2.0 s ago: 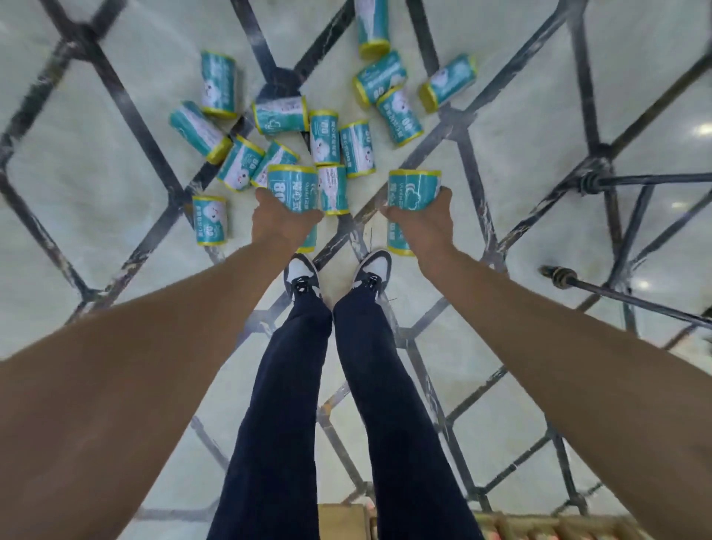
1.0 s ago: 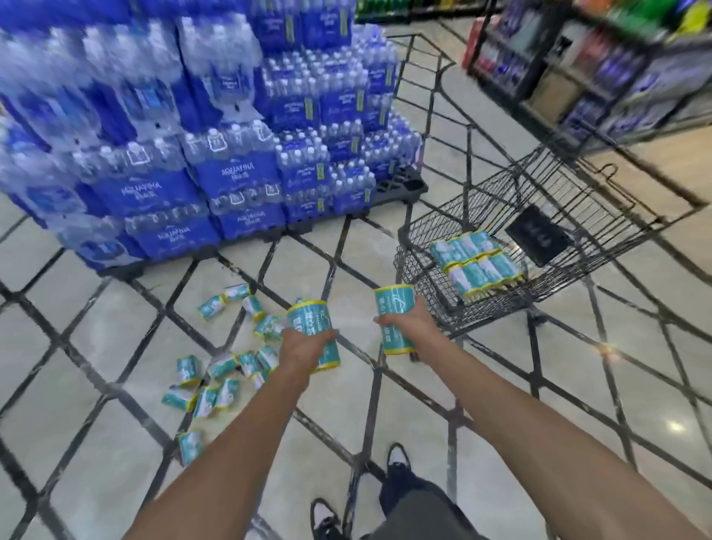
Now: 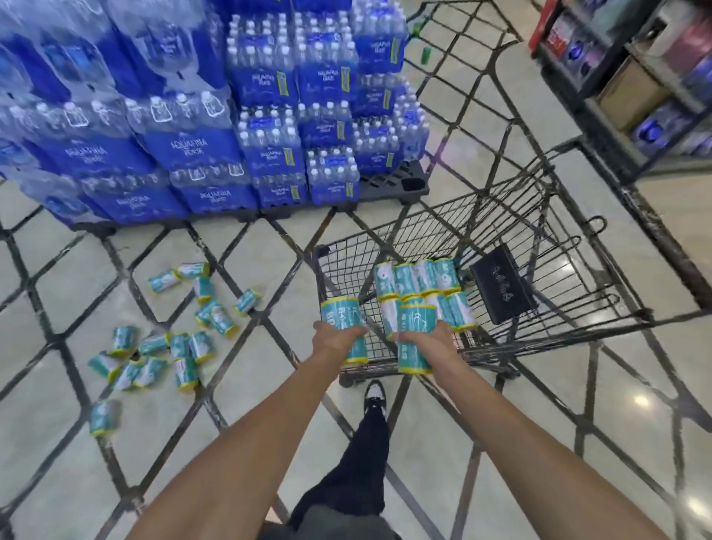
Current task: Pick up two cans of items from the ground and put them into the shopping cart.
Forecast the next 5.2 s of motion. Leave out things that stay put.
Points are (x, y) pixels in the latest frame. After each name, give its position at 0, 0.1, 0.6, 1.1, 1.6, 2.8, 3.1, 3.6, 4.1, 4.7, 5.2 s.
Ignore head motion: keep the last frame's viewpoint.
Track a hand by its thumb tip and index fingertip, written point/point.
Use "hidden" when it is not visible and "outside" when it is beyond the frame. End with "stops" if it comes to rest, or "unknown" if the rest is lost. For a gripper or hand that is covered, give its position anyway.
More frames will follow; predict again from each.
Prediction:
teal can with yellow rims: (344, 330) (350, 311) (348, 289) stops
teal can with yellow rims: (416, 336) (413, 320) (381, 282) (365, 284) stops
teal can with yellow rims: (185, 373) (185, 373) (185, 373) (185, 373) (185, 373) (185, 373) (185, 373) (185, 373) (185, 373) (184, 368) (136, 351)
teal can with yellow rims: (201, 346) (201, 346) (201, 346) (201, 346) (201, 346) (201, 346) (201, 346) (201, 346) (201, 346) (208, 341) (177, 325)
left hand: (368, 326)/(333, 327) (373, 306)/(339, 310) (364, 281)/(330, 288) (350, 283)/(330, 285) (351, 279)/(342, 270) (109, 474)/(93, 462) (20, 463)/(9, 454) (57, 377)/(53, 376) (153, 366)/(145, 366) (194, 366)/(177, 371) (144, 338)/(127, 348)
right hand: (395, 337)/(423, 326) (395, 316)/(425, 307) (367, 278)/(393, 273) (376, 283)/(384, 276) (383, 269)/(385, 260) (196, 412)/(197, 383) (111, 400)/(122, 374) (119, 346)/(135, 332) (167, 340)/(184, 328) (194, 346)/(216, 332) (159, 327)/(183, 317)

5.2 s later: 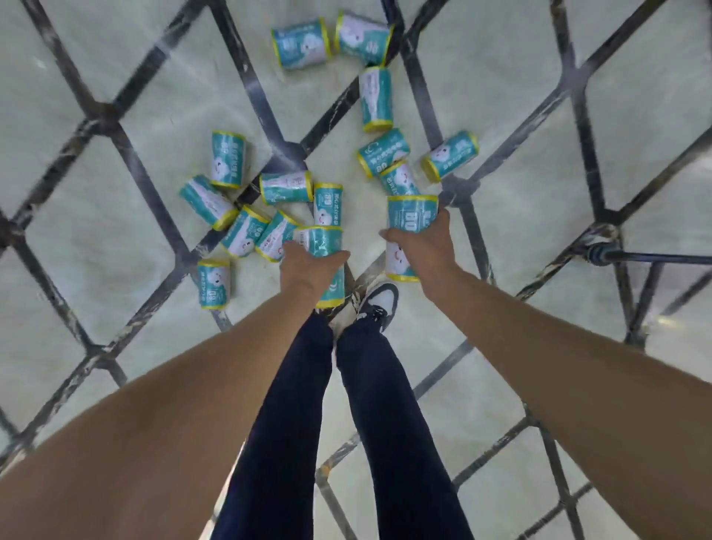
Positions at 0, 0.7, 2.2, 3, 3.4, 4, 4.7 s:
teal can with yellow rims: (323, 265) hidden outside outside outside stops
teal can with yellow rims: (411, 236) hidden outside outside outside stops

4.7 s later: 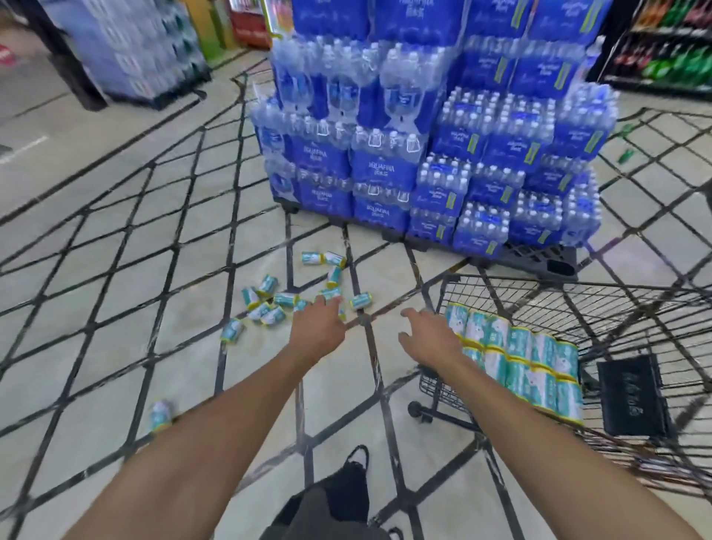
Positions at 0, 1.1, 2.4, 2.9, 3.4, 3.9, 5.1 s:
teal can with yellow rims: (336, 308) (336, 308) (331, 307) (335, 245) (337, 203) (380, 241) (548, 347)
teal can with yellow rims: (359, 301) (359, 301) (357, 294) (369, 234) (380, 206) (435, 263) (605, 369)
left hand: (338, 320)/(334, 305) (315, 255)/(308, 256) (339, 305)/(327, 308) (346, 239)/(328, 244) (349, 199)/(332, 201) (394, 238)/(375, 236) (573, 340)/(526, 332)
right hand: (402, 334)/(405, 314) (351, 258)/(353, 251) (356, 300)/(359, 291) (359, 228)/(373, 234) (369, 196)/(385, 203) (420, 244)/(443, 260) (590, 349)/(619, 369)

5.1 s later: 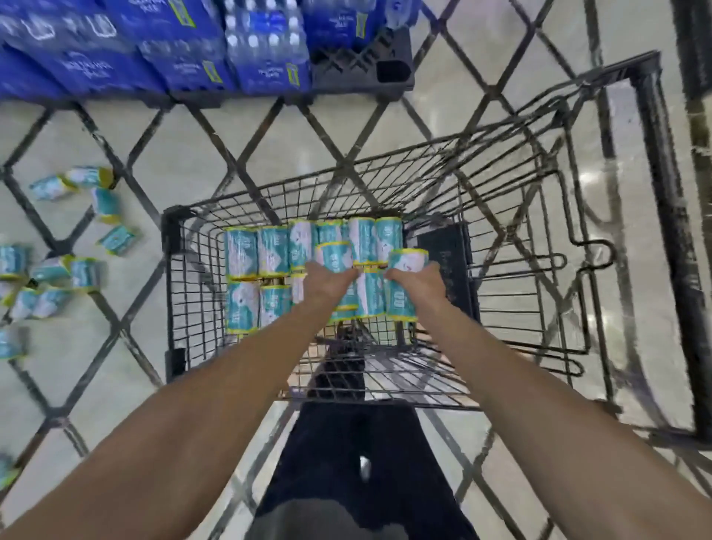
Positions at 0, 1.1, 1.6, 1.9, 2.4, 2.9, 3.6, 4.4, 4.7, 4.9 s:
teal can with yellow rims: (336, 278) (352, 235) stops
teal can with yellow rims: (405, 284) (382, 231) stops
teal can with yellow rims: (85, 274) (85, 274) (85, 274) (85, 274) (85, 274) (85, 274) (85, 274) (80, 266) outside outside
teal can with yellow rims: (117, 238) (117, 238) (117, 238) (117, 238) (117, 238) (117, 238) (117, 238) (106, 234) (44, 195) outside
left hand: (359, 263)/(309, 262) (348, 243)/(326, 227) (155, 351)/(129, 334) outside outside outside (9, 265)/(8, 264) (88, 268)/(70, 271) (10, 222)/outside outside
right hand: (380, 269)/(426, 266) (389, 244)/(395, 228) (227, 321)/(229, 288) (52, 464)/(57, 414) outside outside (44, 228)/(41, 212) (111, 246)/(106, 229) (26, 205)/(53, 190) outside

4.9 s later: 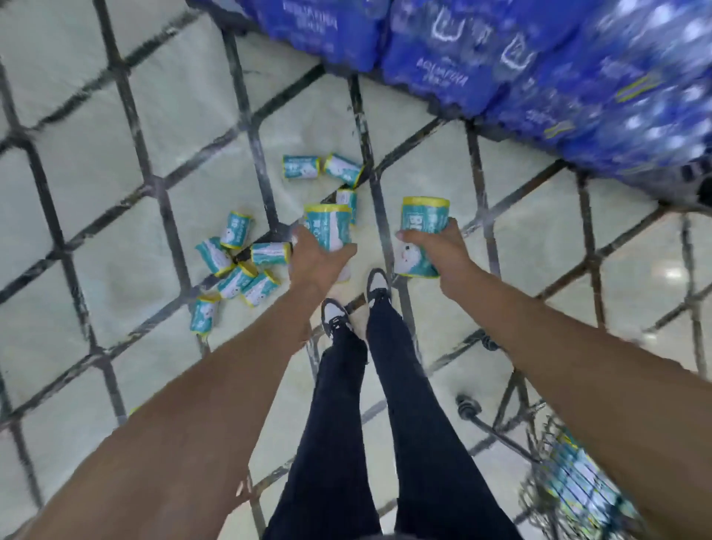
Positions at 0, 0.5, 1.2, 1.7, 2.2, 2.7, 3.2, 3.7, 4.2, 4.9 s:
teal can with yellow rims: (328, 236) (549, 428) outside outside (692, 500) (702, 510) stops
teal can with yellow rims: (422, 236) outside outside outside outside outside stops
left hand: (352, 246)/(318, 241) (605, 459)/(526, 410) outside outside outside/(661, 487) outside/(709, 518) outside outside outside (252, 291)/(252, 294)
right hand: (398, 241)/(425, 226) outside outside outside outside outside outside outside outside (359, 253)/(380, 240)

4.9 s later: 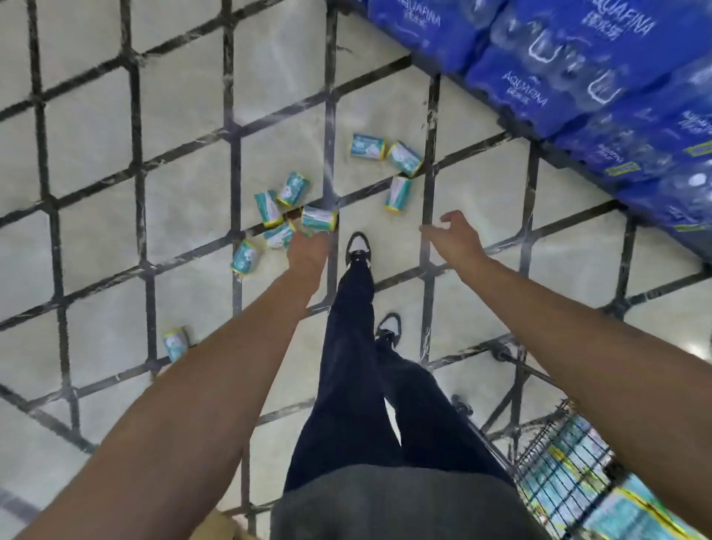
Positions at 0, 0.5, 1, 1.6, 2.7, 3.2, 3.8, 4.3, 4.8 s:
teal can with yellow rims: (318, 219) (318, 219) (316, 221) (361, 162) outside outside (656, 508) (647, 481) outside
teal can with yellow rims: (397, 194) (397, 194) (400, 196) (449, 169) outside outside outside (677, 504) outside
left hand: (323, 236)/(320, 239) (330, 207)/(331, 213) (330, 223)/(319, 216) (382, 164)/(350, 172) outside outside (688, 536)/(620, 479) (658, 498)/(620, 456) outside
right hand: (421, 227)/(439, 223) (396, 192)/(413, 197) (388, 187)/(412, 191) (430, 154)/(459, 156) outside outside (707, 535)/outside (690, 506)/outside outside

